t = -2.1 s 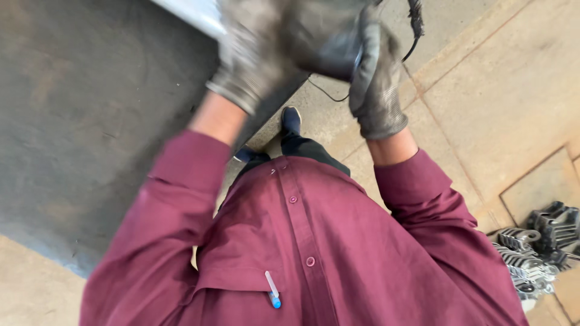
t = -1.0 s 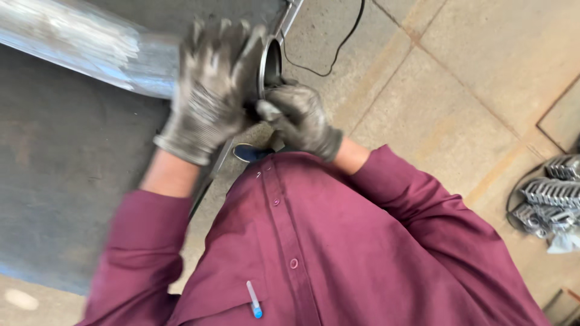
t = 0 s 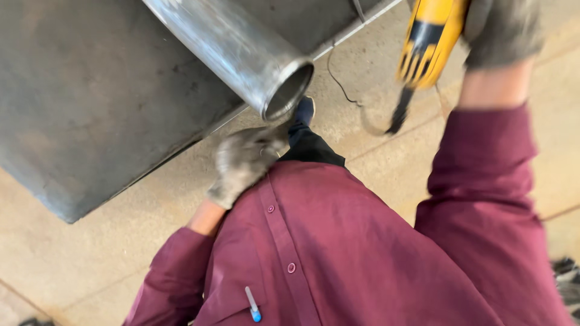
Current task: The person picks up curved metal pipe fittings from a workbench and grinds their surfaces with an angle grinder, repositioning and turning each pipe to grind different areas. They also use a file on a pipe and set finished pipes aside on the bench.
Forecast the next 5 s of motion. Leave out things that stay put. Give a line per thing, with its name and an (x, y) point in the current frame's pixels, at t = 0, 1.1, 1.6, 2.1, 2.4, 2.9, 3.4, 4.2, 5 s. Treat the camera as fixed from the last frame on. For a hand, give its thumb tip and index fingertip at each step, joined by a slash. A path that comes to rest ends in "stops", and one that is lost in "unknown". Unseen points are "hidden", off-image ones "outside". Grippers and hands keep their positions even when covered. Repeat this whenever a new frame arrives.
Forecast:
curved steel pipe: (217, 41) (217, 41) (217, 41) (202, 27) (196, 26) (198, 27) (207, 35) (196, 31) (193, 35)
yellow angle grinder: hidden (403, 145) (351, 142) (298, 115) (294, 116) (301, 114) (307, 115) (304, 135) (308, 142)
left hand: (284, 145)/(273, 117) (333, 156)/(335, 128) (254, 121)/(228, 94) (213, 51)/outside (206, 48)/outside (205, 45)/outside (215, 52)/outside (201, 43)/(183, 12) (194, 43)/(176, 12)

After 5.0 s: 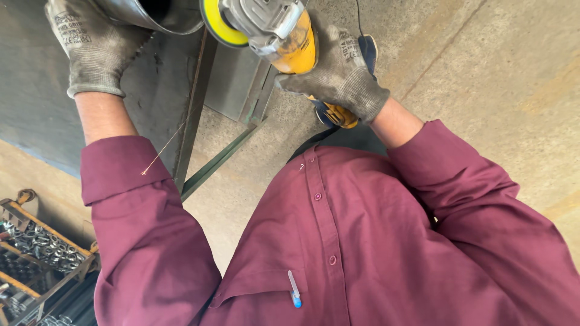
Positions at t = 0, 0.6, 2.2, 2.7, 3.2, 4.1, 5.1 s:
curved steel pipe: (134, 13) (139, 15) hidden hidden (134, 14) (104, 1) (124, 4)
yellow angle grinder: (292, 50) (289, 44) (275, 81) (250, 59) (288, 61) (246, 53) (256, 58)
left hand: (145, 21)/outside (151, 25)/(118, 5) unknown
right hand: (275, 79)/(286, 9) (274, 73)/(285, 11) (268, 120)/(270, 59) (241, 97)/(247, 25) (275, 90)/(294, 31) (238, 96)/(256, 9) (258, 91)/(254, 8)

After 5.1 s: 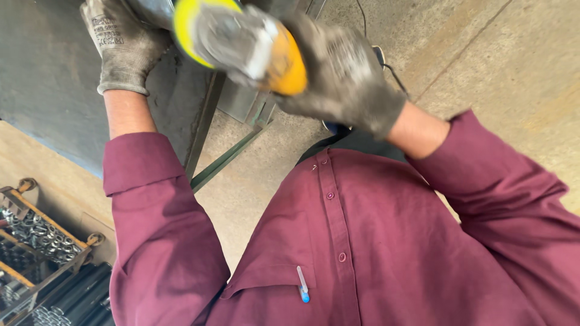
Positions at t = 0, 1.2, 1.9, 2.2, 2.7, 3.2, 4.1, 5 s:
curved steel pipe: (154, 11) outside outside outside outside outside outside hidden
yellow angle grinder: (279, 65) (300, 72) outside outside outside outside hidden hidden
left hand: (170, 21)/outside (176, 15)/outside (336, 105)/(328, 63) (373, 57)/outside outside outside outside unknown
right hand: (279, 96)/(280, 20) (308, 66)/(283, 47) outside outside outside outside outside outside

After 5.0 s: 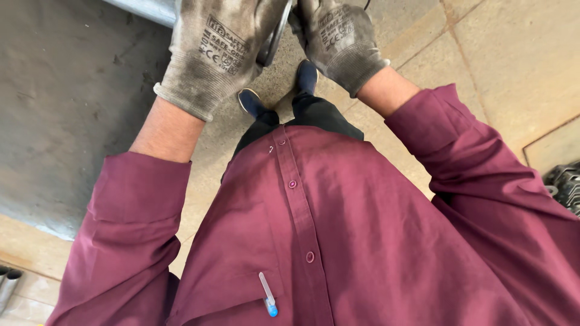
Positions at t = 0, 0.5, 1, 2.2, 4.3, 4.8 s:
red-handled deburring tool: (295, 33) (282, 41) (275, 62) outside (281, 16) (282, 1)
right hand: (300, 21)/(306, 10) (282, 50)/(287, 30) (267, 71)/(275, 75) outside (261, 20)/(256, 25) unknown

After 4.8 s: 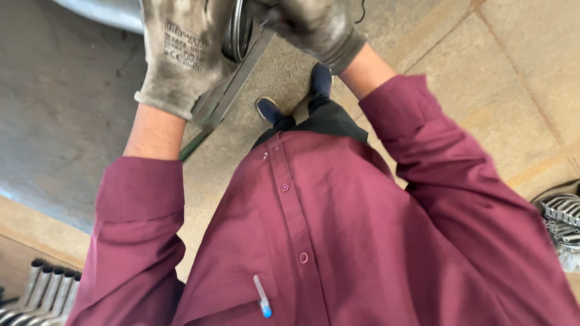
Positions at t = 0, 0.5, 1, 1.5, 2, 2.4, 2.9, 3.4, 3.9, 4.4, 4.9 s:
curved steel pipe: hidden (111, 13) (105, 11) outside (71, 51) (6, 36) (44, 144) outside outside hidden hidden
red-handled deburring tool: (274, 14) (277, 3) outside (268, 35) outside outside stops

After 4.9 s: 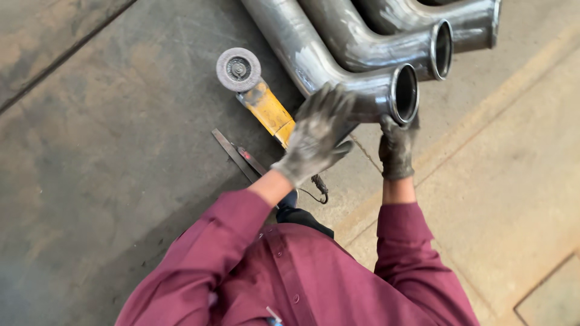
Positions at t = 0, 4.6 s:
right hand: (385, 115)/(398, 92) (230, 283)/(239, 272)

